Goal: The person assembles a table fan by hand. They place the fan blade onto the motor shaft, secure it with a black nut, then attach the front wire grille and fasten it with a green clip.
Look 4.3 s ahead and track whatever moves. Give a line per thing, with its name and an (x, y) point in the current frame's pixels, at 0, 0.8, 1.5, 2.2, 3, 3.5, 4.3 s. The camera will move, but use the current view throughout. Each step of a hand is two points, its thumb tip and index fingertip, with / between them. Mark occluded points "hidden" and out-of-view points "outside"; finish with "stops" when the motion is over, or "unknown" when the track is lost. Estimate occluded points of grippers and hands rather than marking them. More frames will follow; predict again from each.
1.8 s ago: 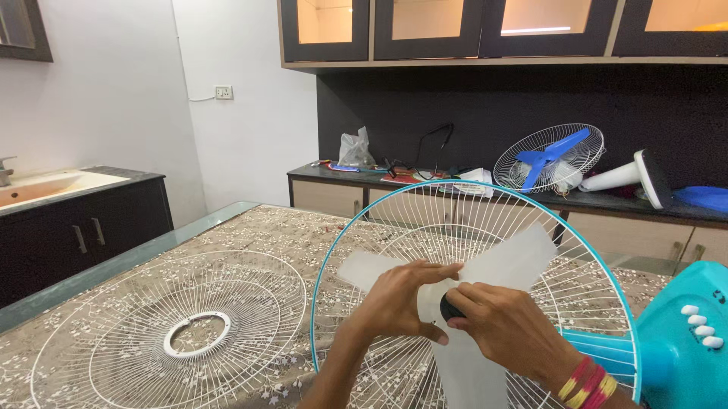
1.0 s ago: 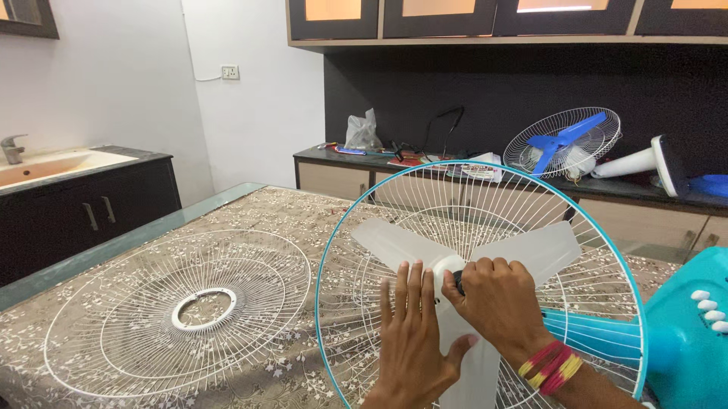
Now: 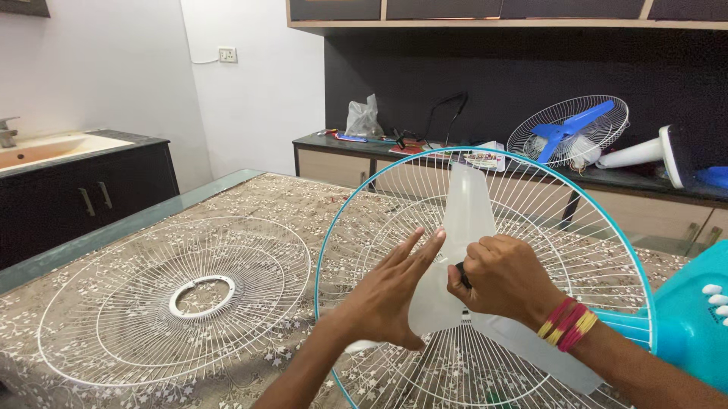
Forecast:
left hand: (417, 345)/(437, 235) (419, 215)/(519, 175) (471, 188)/(596, 214) (583, 220)/(666, 265) (420, 212)/(404, 213) (457, 213)/(410, 203) (534, 173)/(484, 219)
right hand: (453, 269)/(484, 275) (454, 268)/(480, 274) (454, 272)/(482, 276) (460, 277)/(480, 281) (461, 254)/(483, 280) (454, 260)/(483, 281) (458, 264)/(482, 284)

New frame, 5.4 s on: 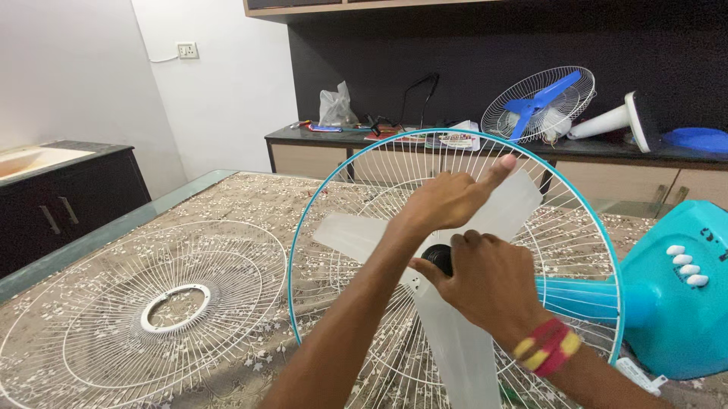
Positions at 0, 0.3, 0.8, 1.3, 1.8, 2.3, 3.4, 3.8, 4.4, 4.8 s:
translucent white fan blade: (437, 262) (437, 267) (431, 258) (429, 260) (428, 262) (421, 259) (422, 257) (423, 256) (430, 257) (428, 259)
left hand: (508, 167)/(471, 215) (423, 216)/(405, 222) (501, 373)/(398, 293) (430, 320)/(375, 253) (430, 297)/(377, 236) (429, 285)/(372, 221) (398, 261)/(358, 226) (416, 242)/(377, 211) (430, 208)/(396, 162) (443, 182)/(444, 146)
right hand: (419, 269)/(466, 268) (460, 289)/(489, 208) (427, 281)/(431, 255) (419, 243)/(451, 257) (424, 252)/(453, 259) (422, 247)/(454, 256) (409, 264)/(434, 233) (422, 252)/(435, 245) (415, 257)/(443, 251) (420, 251)/(425, 244)

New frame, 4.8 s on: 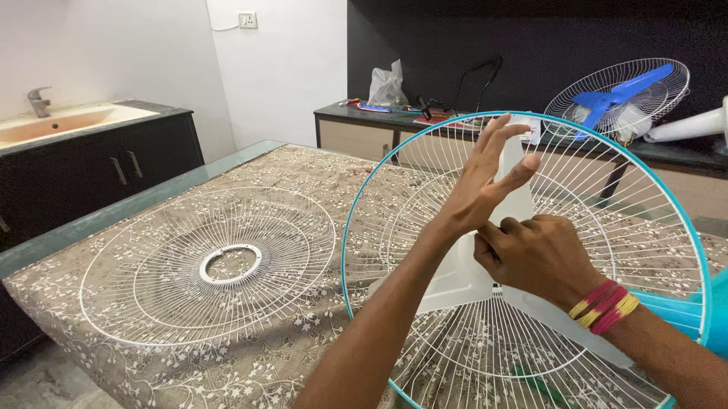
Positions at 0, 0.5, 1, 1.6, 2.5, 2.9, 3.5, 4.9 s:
left hand: (525, 168)/(522, 132) (557, 159)/(550, 116) (607, 154)/(604, 132) (602, 140)/(635, 151) (480, 348)/(423, 243) (459, 333)/(415, 223) (413, 274)/(385, 173) (472, 161)/(522, 73)
right hand: (481, 240)/(487, 233) (482, 238)/(492, 231) (485, 242)/(502, 244) (484, 244)/(506, 250) (486, 224)/(500, 239) (489, 225)/(505, 242) (489, 225)/(504, 239) (490, 229)/(503, 235)

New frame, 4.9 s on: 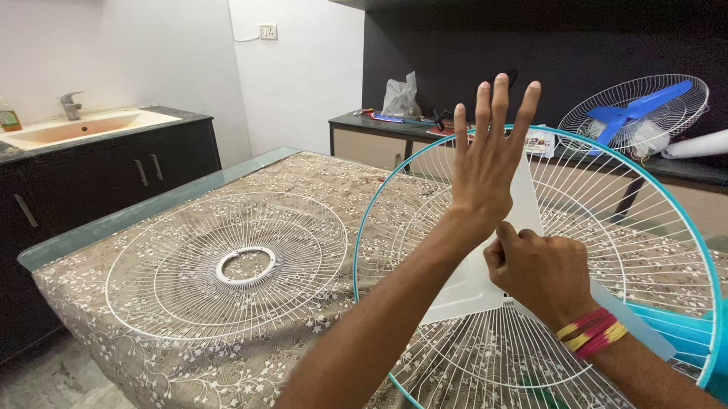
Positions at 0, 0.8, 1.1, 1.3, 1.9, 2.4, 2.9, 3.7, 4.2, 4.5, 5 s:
left hand: (483, 172)/(533, 89) (551, 167)/(618, 90) (565, 178)/(629, 103) (589, 189)/(643, 109) (456, 223)/(444, 206) (523, 284)/(520, 251) (520, 279)/(512, 260) (516, 280)/(518, 263) (521, 274)/(517, 262) (524, 274)/(518, 262) (527, 276)/(515, 260)
right hand: (499, 240)/(511, 246) (480, 263)/(521, 263) (479, 264)/(511, 250) (491, 259)/(503, 233) (523, 286)/(534, 258) (561, 262)/(557, 220) (572, 274)/(576, 238) (576, 293)/(586, 258) (573, 326)/(586, 289) (565, 340)/(582, 305) (547, 355)/(568, 327)

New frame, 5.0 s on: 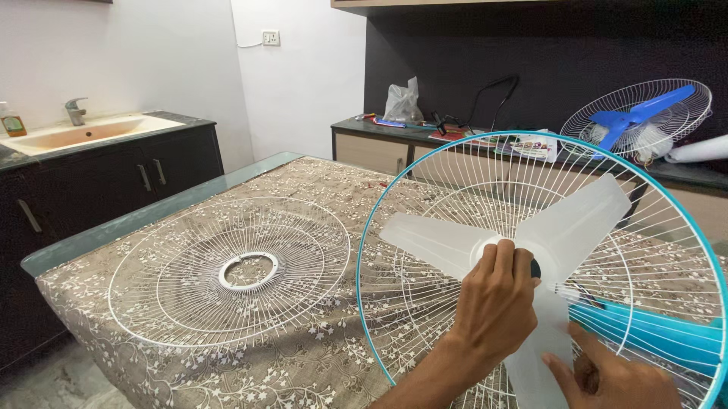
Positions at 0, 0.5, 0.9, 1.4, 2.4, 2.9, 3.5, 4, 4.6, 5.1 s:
white wire front grille: (248, 270) (248, 270) (248, 270) (248, 270) (248, 270) (254, 272) (334, 87) (515, 209) (519, 268) (526, 272)
left hand: (534, 284)/(521, 268) (532, 289)/(525, 274) (534, 288)/(516, 269) (528, 282)/(516, 274) (422, 259)/(401, 240) (313, 315)/(298, 311) (153, 144)/(188, 170) (331, 222)/(344, 236) (383, 239)/(351, 239) (388, 233)/(359, 255)
right hand: (554, 364)/(575, 335) (585, 304)/(592, 281) (570, 275)/(576, 259) (567, 306)/(581, 295) (557, 316)/(583, 336) (561, 316)/(582, 327) (601, 249)/(640, 227) (698, 223)/(726, 198) (639, 269)/(707, 262) (629, 263)/(693, 222)

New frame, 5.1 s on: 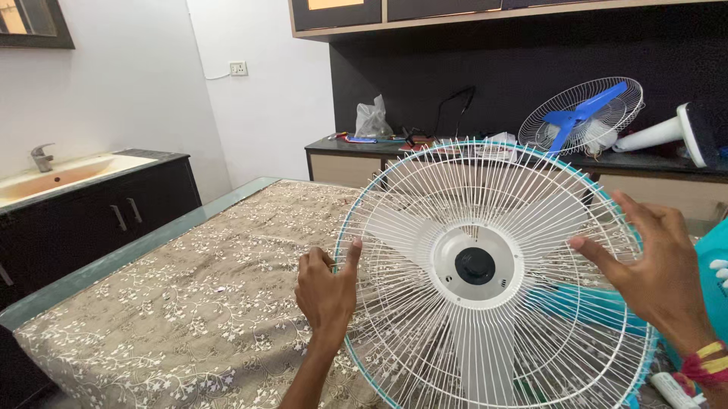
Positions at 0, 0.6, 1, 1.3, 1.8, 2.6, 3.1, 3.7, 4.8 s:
left hand: (358, 243)/(334, 268) (359, 237)/(341, 255) (360, 238)/(332, 238) (363, 239)/(340, 241) (360, 237)/(343, 242) (359, 238)/(347, 245) (360, 233)/(342, 221) (359, 233)/(349, 219) (352, 274)/(362, 291)
right hand: (573, 246)/(622, 204) (590, 236)/(620, 198) (586, 234)/(622, 195) (586, 233)/(618, 193) (578, 225)/(613, 190) (577, 221)/(611, 195) (579, 217)/(611, 200) (581, 221)/(613, 202) (594, 236)/(619, 194)

